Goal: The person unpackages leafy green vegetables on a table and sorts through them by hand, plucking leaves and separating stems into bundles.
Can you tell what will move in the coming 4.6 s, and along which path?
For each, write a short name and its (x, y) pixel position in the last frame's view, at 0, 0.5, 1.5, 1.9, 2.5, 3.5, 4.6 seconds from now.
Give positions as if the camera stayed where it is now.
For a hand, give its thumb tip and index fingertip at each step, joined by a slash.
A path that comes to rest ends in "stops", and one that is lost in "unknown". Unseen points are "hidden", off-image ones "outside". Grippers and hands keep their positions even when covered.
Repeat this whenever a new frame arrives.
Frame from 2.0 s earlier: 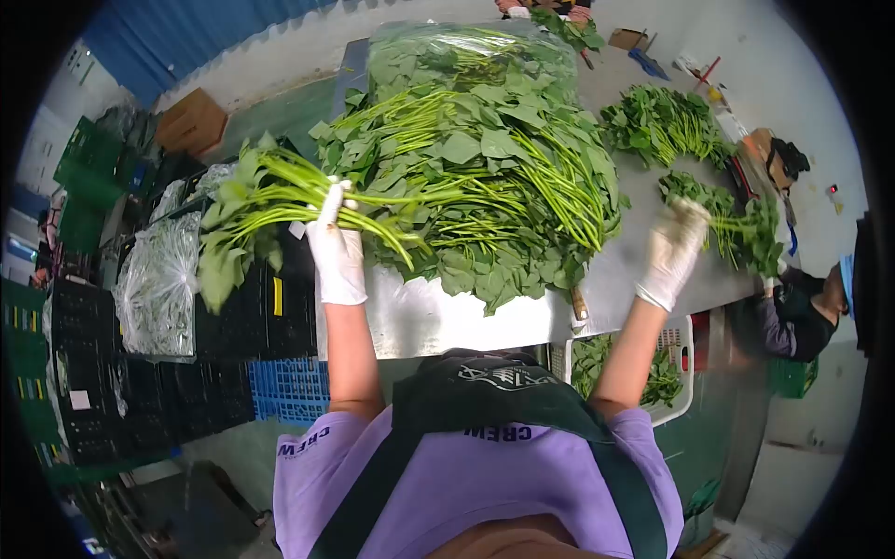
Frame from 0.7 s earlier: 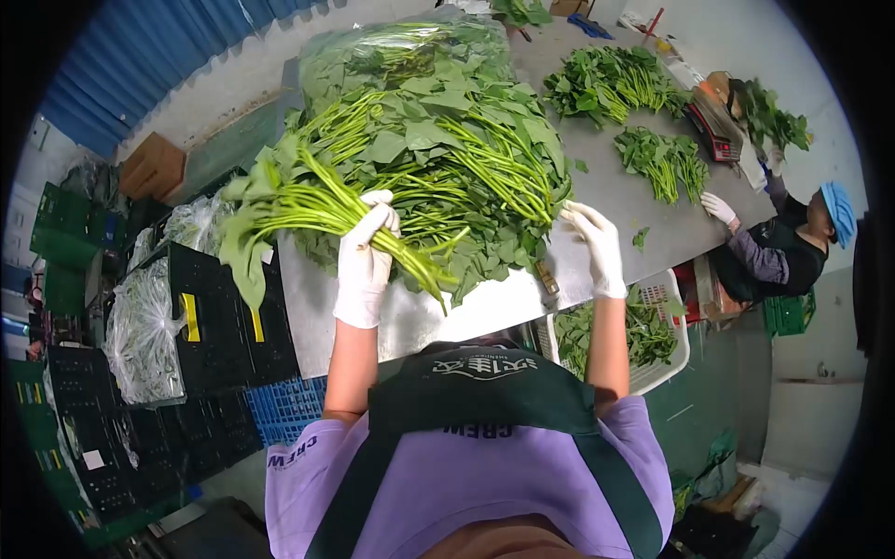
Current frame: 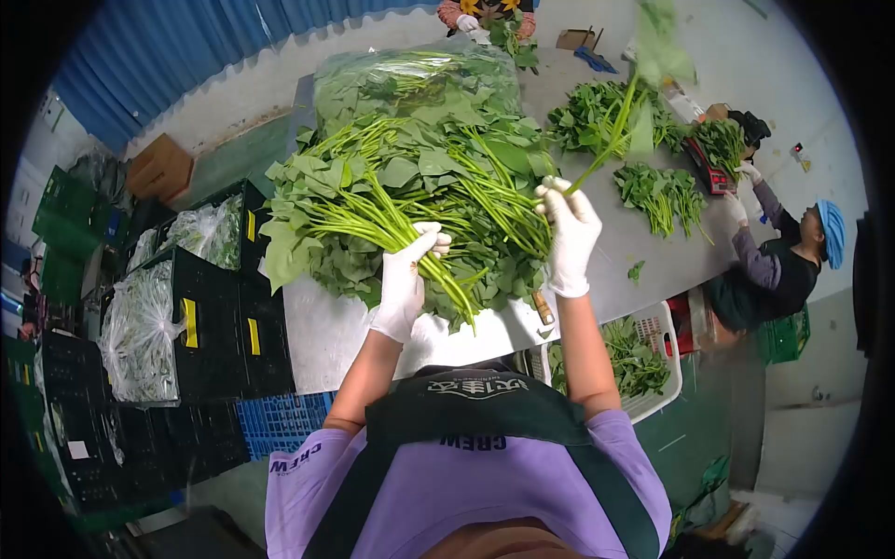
bunch of leafy green stems: (361, 224) (385, 207) (404, 188) (416, 195) (456, 196) (391, 173) (397, 195)
leafy green stem: (625, 112) (426, 197) hidden hidden hidden hidden hidden
few leafy green stems: hidden hidden hidden hidden hidden (553, 67) (470, 159)
left hand: (431, 233)/(433, 227) (461, 236)/(466, 217) (459, 229)/(465, 211) (459, 253)/(469, 239) (497, 262)/(504, 249) (453, 176)/(454, 165) (468, 233)/(457, 216)
right hand: (552, 192)/(552, 180) (487, 268)/(489, 260) (616, 271)/(604, 263) (514, 297)/(504, 301) (526, 316)/(523, 312) (639, 144)/(628, 137) (495, 284)/(490, 259)

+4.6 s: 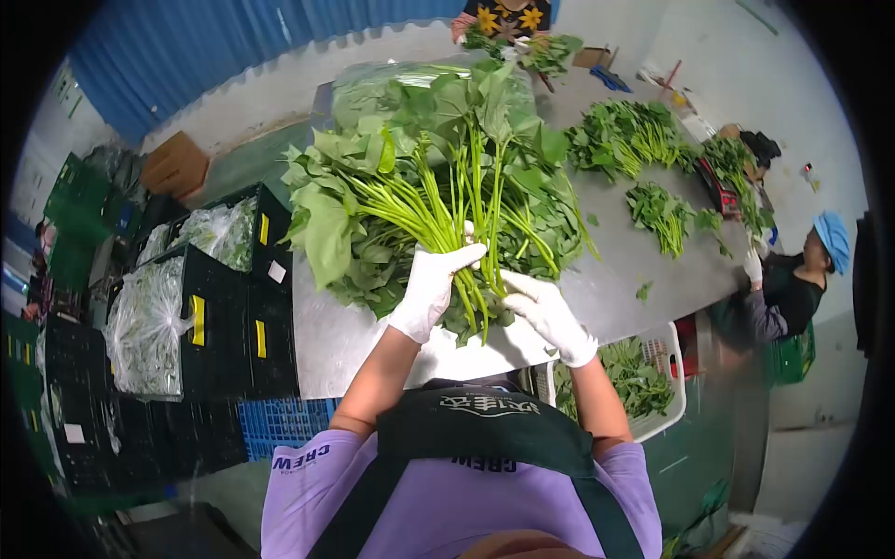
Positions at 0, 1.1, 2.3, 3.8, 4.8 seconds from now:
bunch of leafy green stems: (413, 207) (387, 218) (439, 213) (437, 214) (363, 225)
leafy green stem: hidden hidden hidden (588, 198) (449, 152)
left hand: (481, 248)/(471, 231) (453, 261)/(450, 228) (508, 256)/(500, 230) (498, 254)/(492, 237) (419, 245)/(417, 232)
right hand: (505, 299)/(501, 274) (604, 245)/(598, 242) (641, 300)/(626, 283) (540, 281)/(532, 274) (494, 279)/(493, 267)

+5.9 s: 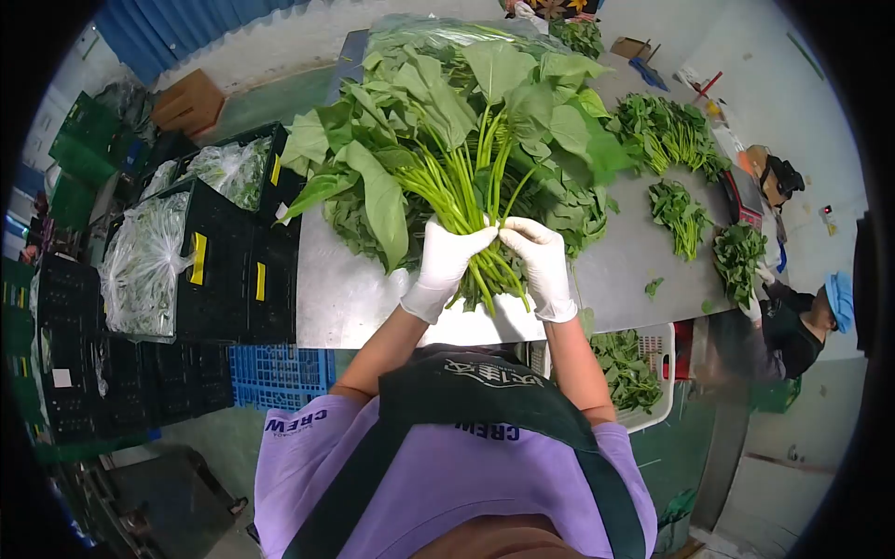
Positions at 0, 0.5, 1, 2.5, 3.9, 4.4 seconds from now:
bunch of leafy green stems: (441, 179) (346, 171) (279, 215) (234, 285) (380, 181) (391, 179)
plucked green leaf: (566, 140) (711, 285) hidden hidden hidden hidden
handful of leafy greens: hidden (442, 107) (442, 107) (374, 109) (564, 179) (564, 179)
left hand: (495, 230)/(488, 217) (412, 201)/(398, 177) (337, 225)/(330, 213) (280, 271)/(273, 265) (439, 213)/(428, 197) (456, 211)/(444, 194)
right hand: (506, 236)/(502, 227) (706, 297)/(699, 268) (455, 196)/(450, 134) (428, 112)/(427, 105) (606, 229)/(612, 213) (696, 171)/(699, 157)

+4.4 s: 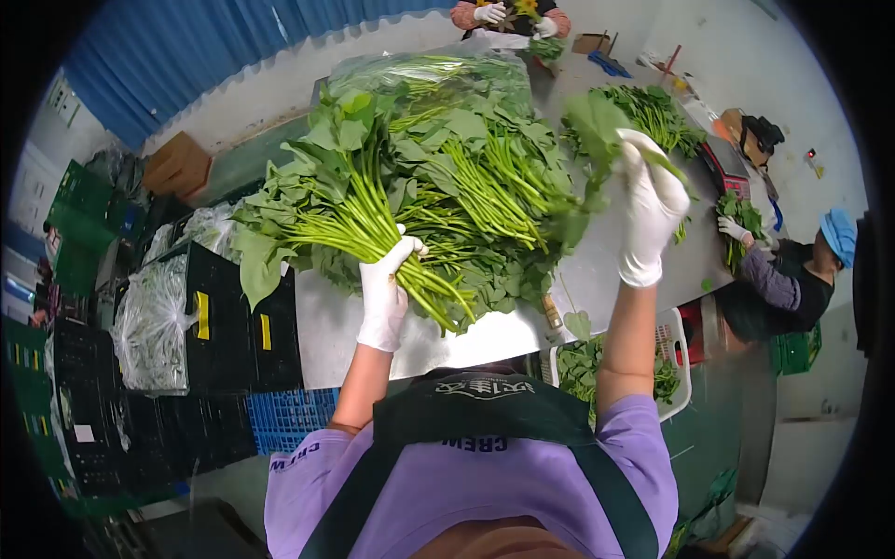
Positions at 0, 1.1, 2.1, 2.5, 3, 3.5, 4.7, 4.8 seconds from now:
bunch of leafy green stems: (347, 224) (385, 219) (403, 209) (401, 191) (402, 195) (376, 200) (357, 203) (357, 201)
leafy green stem: (601, 154) (529, 188) (433, 188) hidden hidden hidden hidden hidden
leafy green stem: hidden hidden hidden hidden hidden (560, 113) (437, 172) (430, 174)
left hand: (409, 242)/(398, 228) (442, 243)/(433, 233) (457, 254)/(453, 241) (458, 240)/(448, 217) (453, 237)/(448, 215) (429, 228)/(424, 214) (410, 228)/(407, 215) (413, 226)/(408, 213)
right hand: (626, 149)/(627, 134) (518, 266)/(510, 254) (474, 285)/(469, 269) (599, 285)/(594, 285) (581, 230)/(580, 214) (614, 178)/(601, 177) (488, 260)/(486, 250) (491, 262)/(482, 252)

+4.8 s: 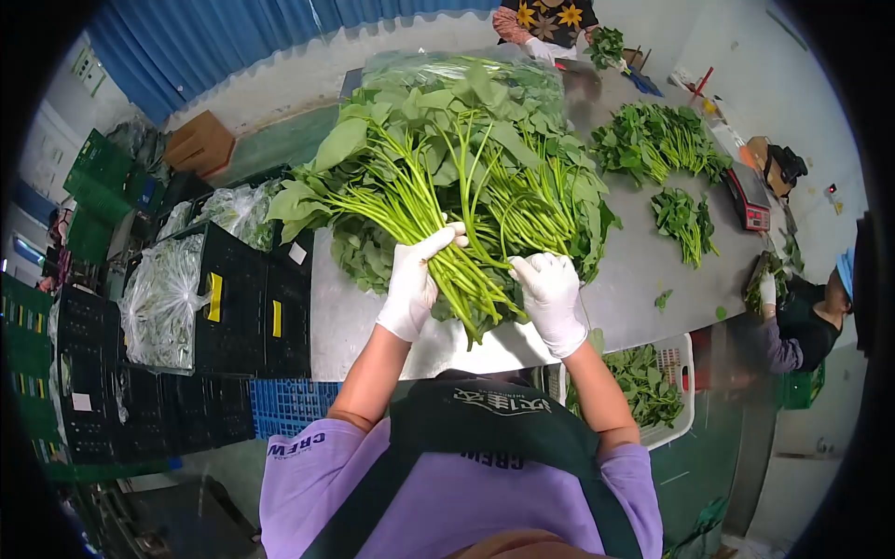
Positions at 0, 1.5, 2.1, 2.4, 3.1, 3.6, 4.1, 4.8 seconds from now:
bunch of leafy green stems: (392, 198) (427, 178) (437, 200) (448, 200) (480, 197) (499, 188) (484, 199) (469, 180)
leafy green stem: hidden hidden (551, 242) (698, 249) (530, 159) hidden hidden hidden
left hand: (447, 231)/(443, 217) (480, 213)/(469, 195) (480, 238)/(471, 217) (496, 240)/(488, 221) (529, 245)/(520, 223) (537, 243)/(537, 228) (534, 245)/(529, 230) (508, 224)/(496, 208)
right hand: (521, 274)/(514, 264) (707, 380)/(699, 336) (612, 291)/(607, 292) (639, 284)/(634, 274) (547, 283)/(541, 272) (594, 279)/(579, 271) (534, 265)/(534, 268) (625, 230)/(622, 225)

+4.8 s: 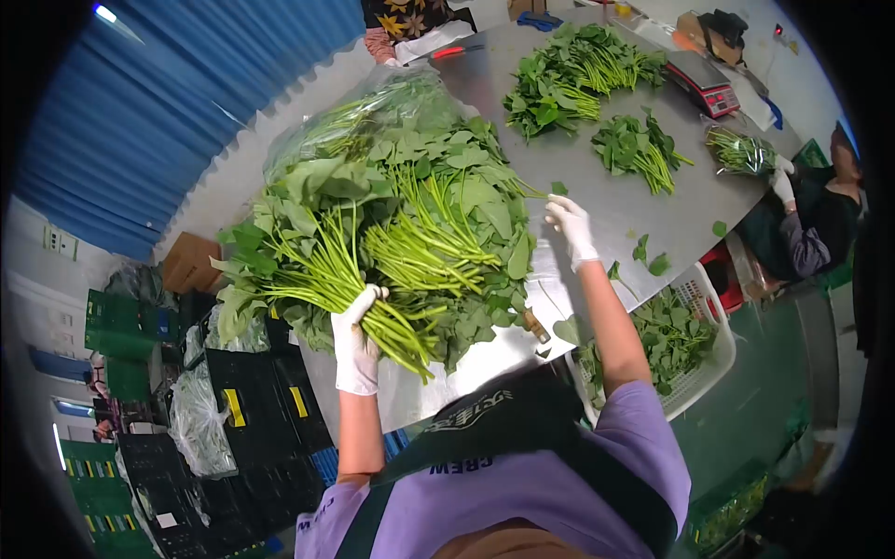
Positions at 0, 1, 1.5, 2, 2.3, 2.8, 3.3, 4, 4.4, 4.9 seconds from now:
bunch of leafy green stems: (319, 273) (325, 279) (322, 297) (311, 294) (296, 303) (287, 304) (274, 316) (293, 307) (305, 290) (337, 290)
leafy green stem: (510, 182) (403, 176) (340, 262) hidden hidden hidden hidden hidden hidden hidden
plucked green leaf: hidden hidden hidden (588, 290) (679, 291) hidden hidden hidden hidden hidden
leafy green stem: hidden hidden hidden hidden hidden (435, 213) (456, 105) (367, 233) (339, 258) hidden
left hand: (371, 292)/(361, 279) (376, 300)/(378, 286) (376, 322)/(368, 301) (373, 311)/(365, 293) (341, 315)/(332, 295) (337, 317)/(331, 303) (322, 323)/(318, 314) (338, 314)/(340, 300) (361, 319)/(353, 299) (395, 321)/(391, 305)
right hand: (550, 204)/(548, 199) (480, 289)/(470, 290) (393, 331)/(399, 321) (530, 295)/(523, 289) (665, 268)/(657, 259) (466, 237)/(477, 230) (477, 168)/(471, 159) (410, 303)/(412, 290) (399, 335)/(398, 315) (433, 324)/(427, 323)

